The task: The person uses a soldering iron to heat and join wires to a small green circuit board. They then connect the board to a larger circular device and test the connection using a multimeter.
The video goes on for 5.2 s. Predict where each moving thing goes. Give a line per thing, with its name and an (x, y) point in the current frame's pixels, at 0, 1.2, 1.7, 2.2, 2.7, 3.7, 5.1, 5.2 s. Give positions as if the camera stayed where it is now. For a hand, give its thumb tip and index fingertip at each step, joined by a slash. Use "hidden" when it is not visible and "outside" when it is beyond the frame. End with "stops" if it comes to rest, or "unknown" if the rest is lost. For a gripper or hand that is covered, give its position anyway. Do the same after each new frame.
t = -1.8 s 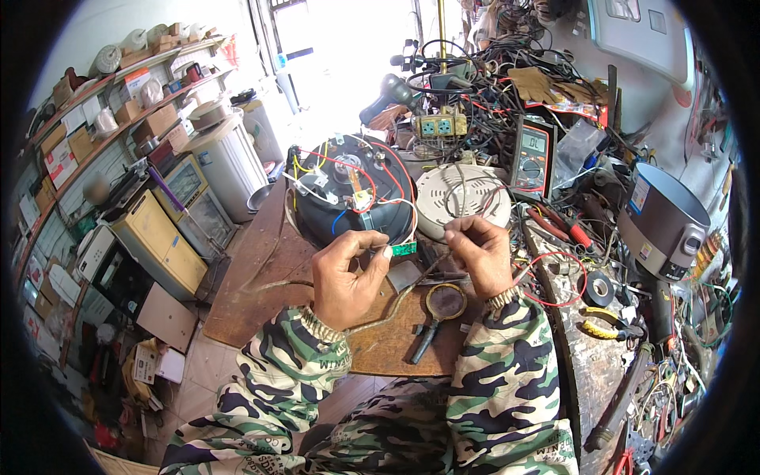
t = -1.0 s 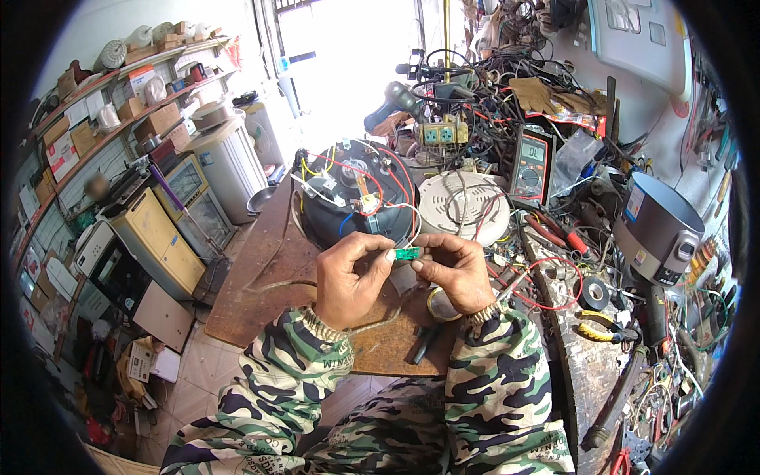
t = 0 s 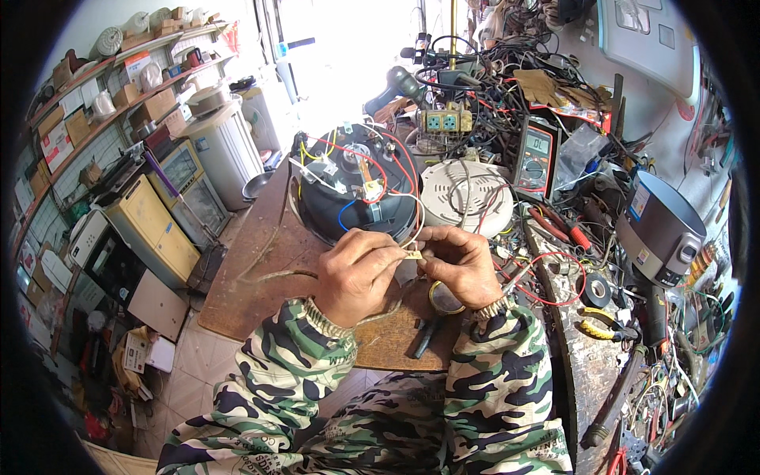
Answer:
left hand: (396, 258)/(399, 251) (403, 274)/(408, 253) (408, 272)/(406, 258) (401, 262)/(400, 259) (396, 258)/(394, 256) (401, 268)/(399, 262) (386, 261)/(381, 259) (381, 259)/(379, 257)
right hand: (421, 265)/(414, 236) (437, 248)/(431, 244) (422, 261)/(416, 259) (420, 260)/(417, 264) (417, 262)/(414, 263) (415, 269)/(411, 260) (493, 417)/(498, 411) (499, 422)/(506, 414)

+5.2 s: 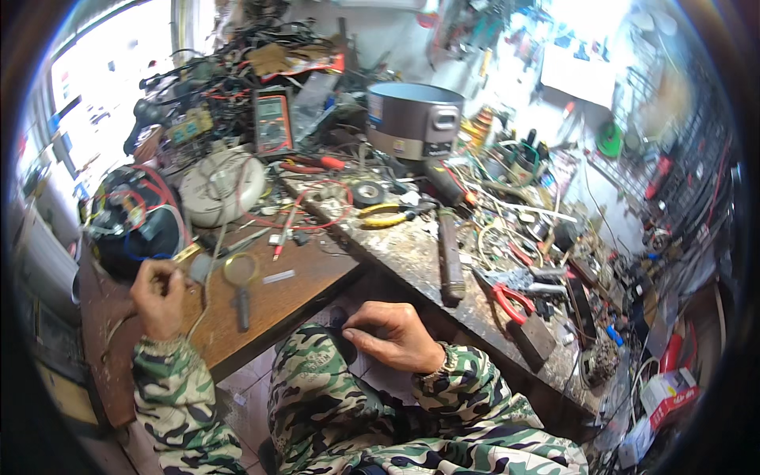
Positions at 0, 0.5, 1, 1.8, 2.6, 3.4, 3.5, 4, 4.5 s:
metal scissors: hidden hidden hidden hidden hidden (268, 248) (242, 265) (230, 280) (230, 279)
left hand: (176, 273)/(172, 271) (162, 284)/(162, 284) (150, 289)/(150, 281) (172, 291)/(167, 285) (179, 274)/(186, 267) (160, 269)/(162, 261) (162, 269)/(166, 260) (176, 273)/(178, 264) (178, 273)/(180, 267)
right hand: (350, 337)/(351, 328) (420, 327)/(425, 316) (414, 324)/(423, 310) (400, 318)/(403, 310) (347, 172)/(339, 161) (278, 247)/(265, 234) (269, 278)/(254, 265) (267, 291)/(254, 277) (264, 291)/(254, 277)

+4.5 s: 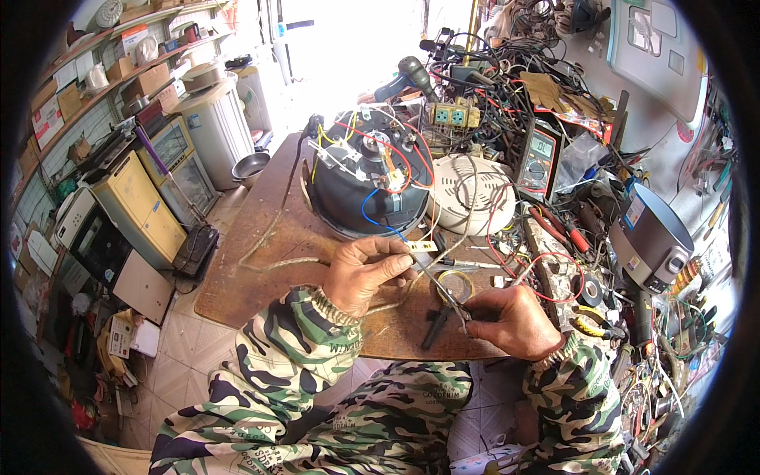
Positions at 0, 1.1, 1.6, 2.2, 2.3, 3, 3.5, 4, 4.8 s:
metal scissors: (445, 294) (442, 298) (442, 301) (454, 293) (450, 293) (443, 300) (444, 304) (504, 275) hidden
tiny component with thin wire leads: (414, 255) (416, 260) (420, 270) (416, 255) (416, 255) (417, 266) (418, 272) (419, 268) (416, 263)
left hand: (401, 258)/(406, 252) (409, 267)/(407, 247) (414, 274)/(414, 248) (401, 259)/(407, 253) (400, 260)/(408, 253) (407, 270)/(412, 257) (409, 276)/(415, 261) (407, 272)/(414, 260) (405, 266)/(411, 260)
right hand: (471, 328)/(468, 308) (467, 329)/(464, 315) (465, 336)/(460, 319) (472, 324)/(471, 312) (468, 328)/(467, 312) (467, 334)/(462, 319) (469, 340)/(461, 327) (499, 301)/(500, 290) (452, 273)/(450, 262)

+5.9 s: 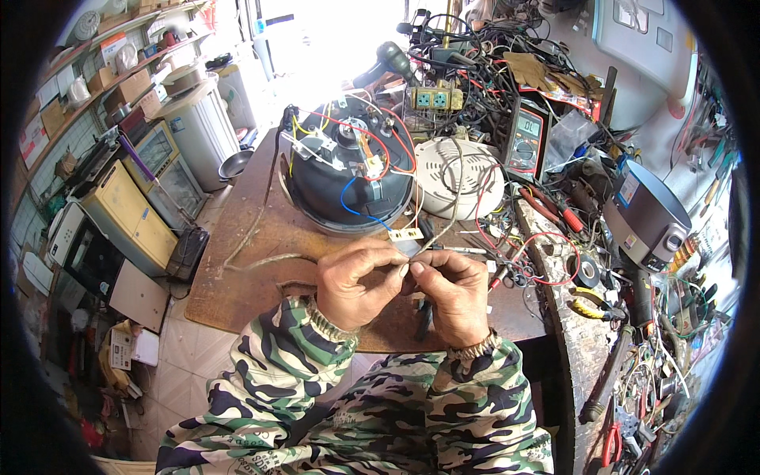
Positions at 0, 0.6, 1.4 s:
tiny component with thin wire leads: (407, 262) (408, 265) (435, 252)
left hand: (402, 267)/(400, 255) (403, 268)/(396, 262) (401, 251)/(401, 235)
right hand: (415, 267)/(410, 264) (412, 271)/(410, 267) (439, 259)/(437, 255)

